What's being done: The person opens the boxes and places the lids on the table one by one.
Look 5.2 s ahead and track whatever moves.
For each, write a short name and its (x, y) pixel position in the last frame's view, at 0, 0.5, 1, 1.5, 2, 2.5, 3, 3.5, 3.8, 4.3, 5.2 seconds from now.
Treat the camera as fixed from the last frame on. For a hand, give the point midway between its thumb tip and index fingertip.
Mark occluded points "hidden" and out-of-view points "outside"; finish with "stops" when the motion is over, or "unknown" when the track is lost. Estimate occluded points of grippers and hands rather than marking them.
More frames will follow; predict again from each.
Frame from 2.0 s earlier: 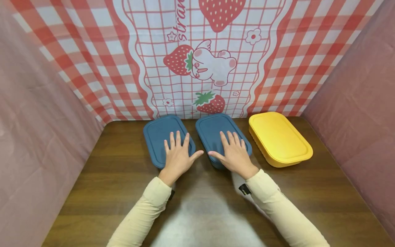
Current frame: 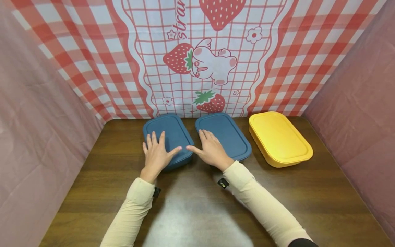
right hand: (198, 138) (192, 138) (189, 140) (188, 142) (190, 142) (191, 142) (190, 142) (192, 142) (193, 141) (194, 143) (192, 146)

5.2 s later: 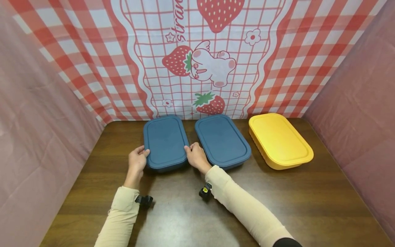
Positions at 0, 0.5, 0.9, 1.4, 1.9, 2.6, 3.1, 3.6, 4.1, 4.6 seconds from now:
blue plastic lid: (166, 141) (165, 141) (164, 141) (158, 140) (152, 139) (148, 138) stops
blue plastic box: (167, 148) (166, 148) (164, 148) (158, 146) (153, 145) (148, 144) stops
left hand: (151, 148) (149, 147) (147, 146) (141, 144) (136, 142) (131, 141) stops
right hand: (191, 148) (189, 148) (187, 148) (181, 149) (175, 149) (170, 149) stops

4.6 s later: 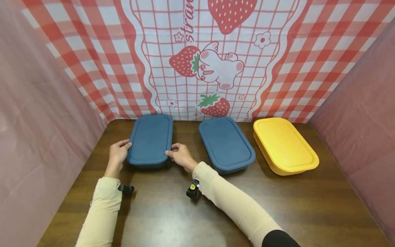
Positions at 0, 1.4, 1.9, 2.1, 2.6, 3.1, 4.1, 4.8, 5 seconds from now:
left hand: (134, 141) (138, 139) (147, 143) (149, 145) (156, 152) (159, 159) stops

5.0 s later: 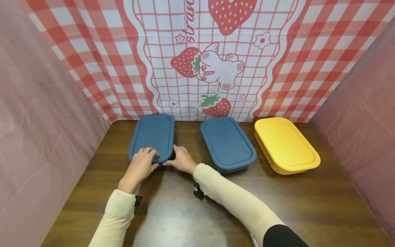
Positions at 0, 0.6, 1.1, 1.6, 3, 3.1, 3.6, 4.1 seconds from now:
blue plastic lid: (152, 138) (152, 137) (152, 137) (151, 137) (148, 128) (147, 128) (145, 126) (143, 124)
left hand: (163, 160) (163, 160) (163, 159) (162, 158) (152, 149) (151, 148) (148, 146) (143, 145)

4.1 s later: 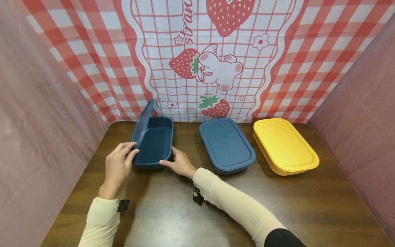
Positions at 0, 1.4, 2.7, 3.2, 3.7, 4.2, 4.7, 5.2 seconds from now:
blue plastic lid: (142, 126) (125, 127) (122, 132) (123, 134) stops
left hand: (142, 146) (119, 144) (117, 148) (118, 149) (118, 150) (116, 151) (113, 151) (111, 152)

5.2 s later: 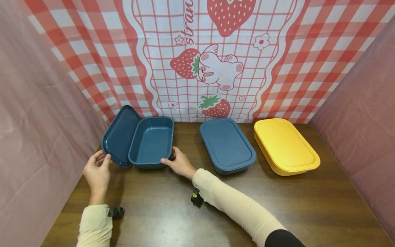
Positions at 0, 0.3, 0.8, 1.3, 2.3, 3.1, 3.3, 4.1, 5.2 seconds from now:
blue plastic lid: (122, 135) (120, 136) (118, 137) (116, 139) (115, 142) (117, 145) stops
left hand: (112, 151) (110, 152) (107, 153) (104, 156) (101, 162) (103, 165) (103, 166) (108, 171) (107, 170)

